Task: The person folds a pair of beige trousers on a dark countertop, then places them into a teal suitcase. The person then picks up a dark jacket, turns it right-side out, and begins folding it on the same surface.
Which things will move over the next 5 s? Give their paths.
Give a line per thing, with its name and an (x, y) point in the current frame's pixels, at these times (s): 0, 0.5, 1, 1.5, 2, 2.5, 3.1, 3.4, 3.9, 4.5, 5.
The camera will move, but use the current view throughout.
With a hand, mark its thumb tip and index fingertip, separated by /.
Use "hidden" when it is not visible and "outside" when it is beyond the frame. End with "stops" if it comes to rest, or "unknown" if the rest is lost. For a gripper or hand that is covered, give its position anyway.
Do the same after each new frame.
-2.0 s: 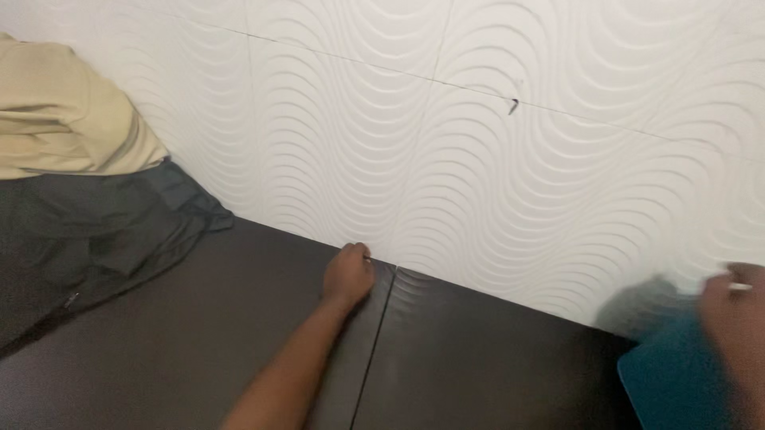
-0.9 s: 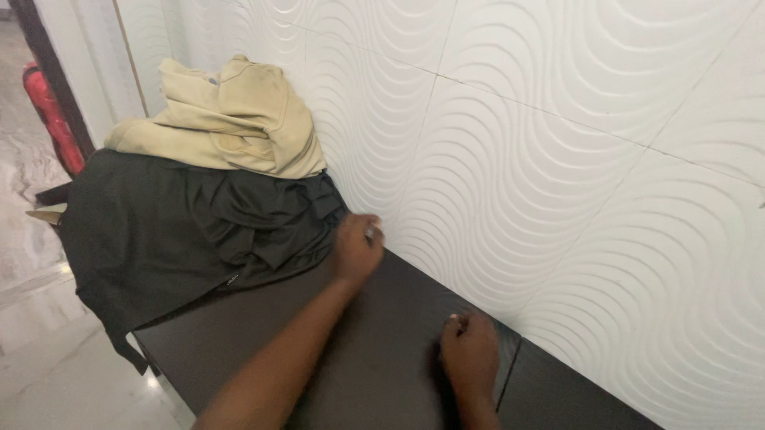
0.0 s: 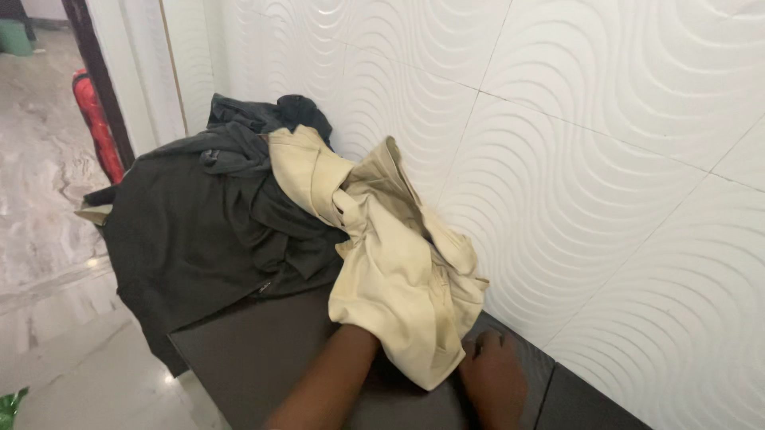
beige trousers: (392, 263) (389, 254) (385, 249) (391, 260) (406, 278) (444, 335) (496, 379) (523, 409) (566, 429) (556, 424) (552, 418)
left hand: (413, 273)/(404, 265) (412, 284)/(398, 270) (419, 304)/(401, 284) (391, 225)/(363, 238) (438, 289)/(417, 244) (458, 352)/(457, 296) (486, 361)/(493, 326) (476, 328)/(477, 295) (432, 301)/(429, 270) (443, 295)/(427, 260) (430, 262)/(415, 253)
right hand: (472, 341)/(484, 344) (393, 307)/(423, 269) (422, 299)/(427, 283) (428, 307)/(440, 300) (420, 331)/(431, 329) (432, 373)/(438, 377) (542, 374)/(584, 361) (604, 413)/(663, 421) outside (587, 402)/(595, 402) outside

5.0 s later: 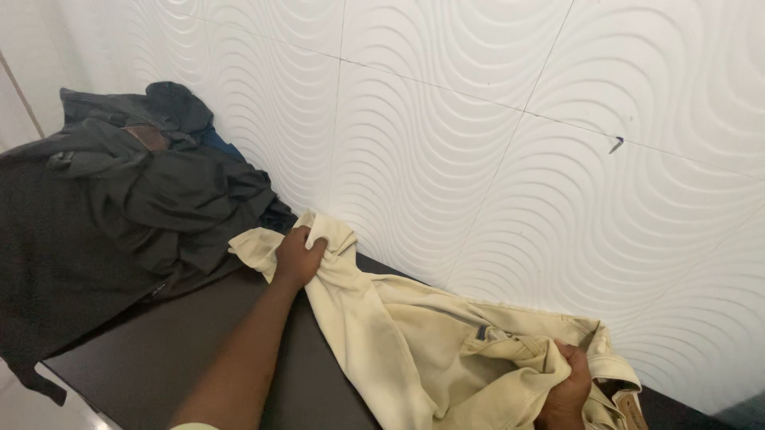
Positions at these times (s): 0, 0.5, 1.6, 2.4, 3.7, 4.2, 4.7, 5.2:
beige trousers: (436, 346) (437, 347) (439, 347) (443, 345) (446, 347) (404, 324) (409, 328) (382, 319)
left hand: (325, 239)/(313, 234) (342, 263)/(327, 249) (314, 247)/(302, 226) (330, 231)/(314, 228) (250, 227)/(251, 238) (243, 229)/(246, 230) (271, 241)/(261, 228) (161, 151)/(171, 169)
right hand: (562, 346)/(546, 344) (557, 343)/(536, 332) (444, 372)/(446, 339) (456, 353)/(476, 336) (492, 392)/(495, 377) (327, 308)/(333, 280) (322, 324)/(334, 304) (344, 297)/(357, 303)

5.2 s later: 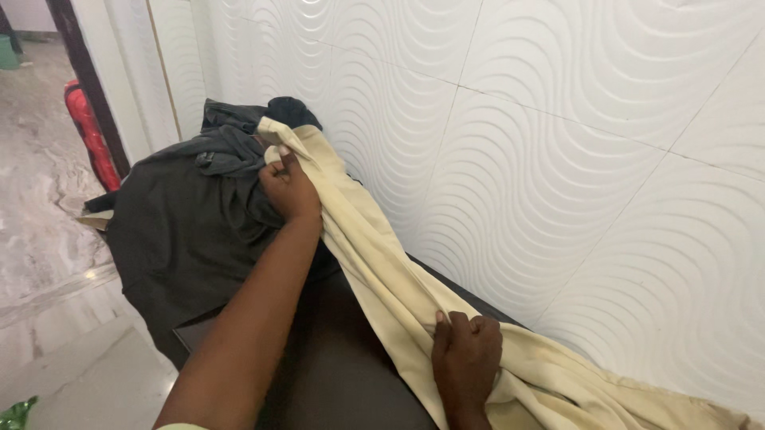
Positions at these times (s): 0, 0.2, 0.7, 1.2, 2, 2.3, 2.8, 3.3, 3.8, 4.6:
beige trousers: (478, 346) (478, 348) (489, 349) (490, 355) (488, 339) (495, 350) (498, 369) (497, 360) (494, 354) (503, 372)
left hand: (289, 151)/(292, 168) (269, 176)/(265, 190) (351, 184)/(331, 207) (351, 223)/(336, 222) (369, 258)/(369, 243) (362, 265)/(362, 248) (360, 280)/(355, 266) (417, 265)/(412, 254) (456, 293)/(448, 282) (459, 280)/(438, 276)
right hand: (442, 316)/(453, 325) (451, 315)/(458, 322) (449, 320)/(460, 314) (453, 323)/(461, 323) (425, 328)/(445, 308) (416, 340)/(428, 312) (396, 368)/(403, 350) (468, 355)/(485, 339) (478, 356)/(493, 342) outside/(591, 425)

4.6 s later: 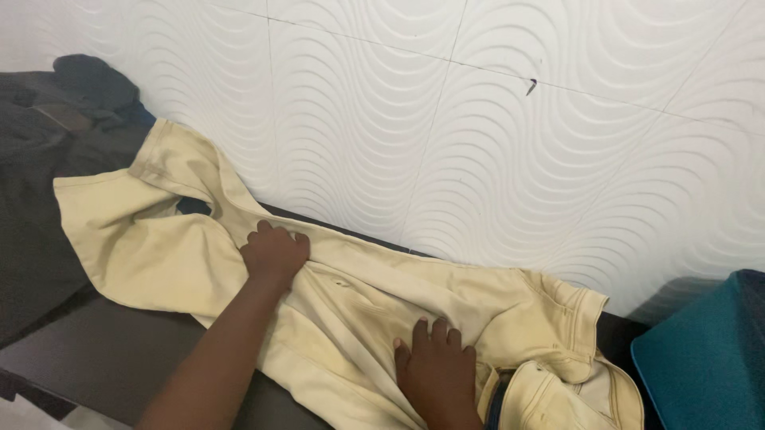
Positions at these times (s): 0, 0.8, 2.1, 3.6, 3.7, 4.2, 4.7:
beige trousers: (353, 305) (346, 298) (349, 308) (340, 306) (339, 307) (345, 306) (337, 310)
left hand: (301, 237)/(283, 238) (347, 235)/(334, 231) (312, 239)/(298, 232) (431, 283)/(420, 257) (430, 283)/(419, 257) (431, 277)/(419, 251) (540, 337)/(521, 325)
right hand: (401, 346)/(423, 321) (476, 287)/(480, 277) (522, 336)/(521, 321) (539, 363)/(534, 348) (533, 369)/(527, 355) (600, 417)/(576, 404) (584, 426)/(570, 373)

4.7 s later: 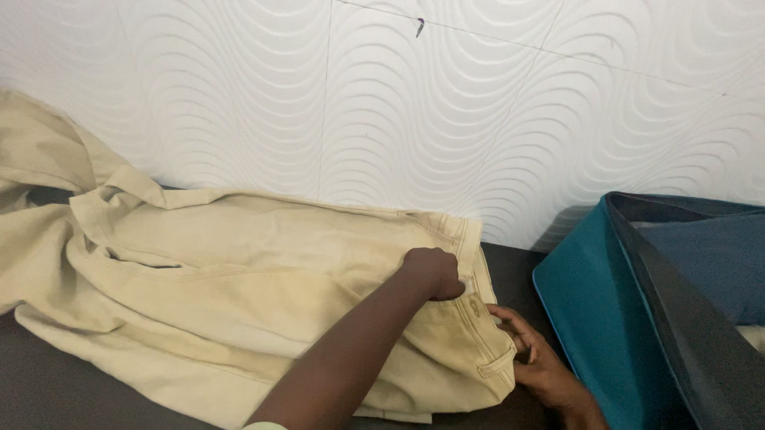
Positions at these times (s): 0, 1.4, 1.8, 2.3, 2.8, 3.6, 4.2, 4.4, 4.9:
beige trousers: (251, 287) (261, 282) (262, 285) (259, 286) (262, 287) (280, 282) stops
left hand: (457, 286)/(443, 277) (491, 294)/(466, 295) (481, 309)/(474, 308) (478, 299)/(466, 291) (481, 289)/(465, 286) (481, 295)/(464, 282) (475, 281)/(470, 280) (473, 290)/(464, 286) (478, 303)/(480, 295)
right hand: (495, 362)/(487, 316) (543, 353)/(515, 349) (535, 323)/(494, 304) (532, 373)/(519, 353) (524, 342)/(506, 326) (521, 397)/(537, 424) (481, 313)/(479, 298) (481, 315)/(483, 306) (477, 312)/(484, 307)

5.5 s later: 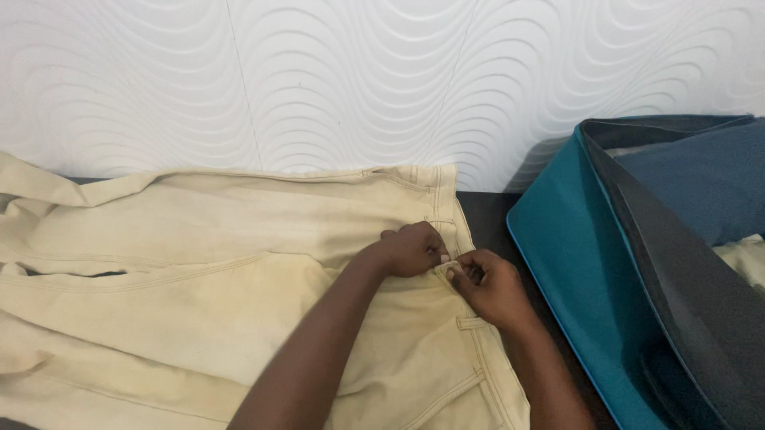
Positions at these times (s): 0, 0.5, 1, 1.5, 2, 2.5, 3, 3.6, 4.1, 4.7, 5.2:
beige trousers: (227, 287) (231, 285) (229, 287) (234, 286) (235, 289) (237, 285) (239, 283) (232, 293) (228, 298) (213, 299) (233, 290)
left hand: (439, 262)/(441, 262) (446, 274)/(438, 261) (450, 283)/(430, 260) (447, 277)/(434, 271) (442, 276)/(441, 263) (453, 271)/(447, 263) (452, 283)/(445, 273) (454, 280)/(444, 273) (446, 283)/(429, 260) (381, 276)/(385, 274) (373, 290)/(380, 277)
right hand: (449, 273)/(457, 267) (447, 274)/(463, 268) (456, 283)/(461, 270) (459, 273)/(461, 268) (461, 276)/(464, 274) (462, 274)/(462, 269) (464, 272)/(463, 268) (464, 278)/(463, 266) (451, 275)/(457, 263) (430, 292)/(418, 253) (428, 297)/(421, 284)

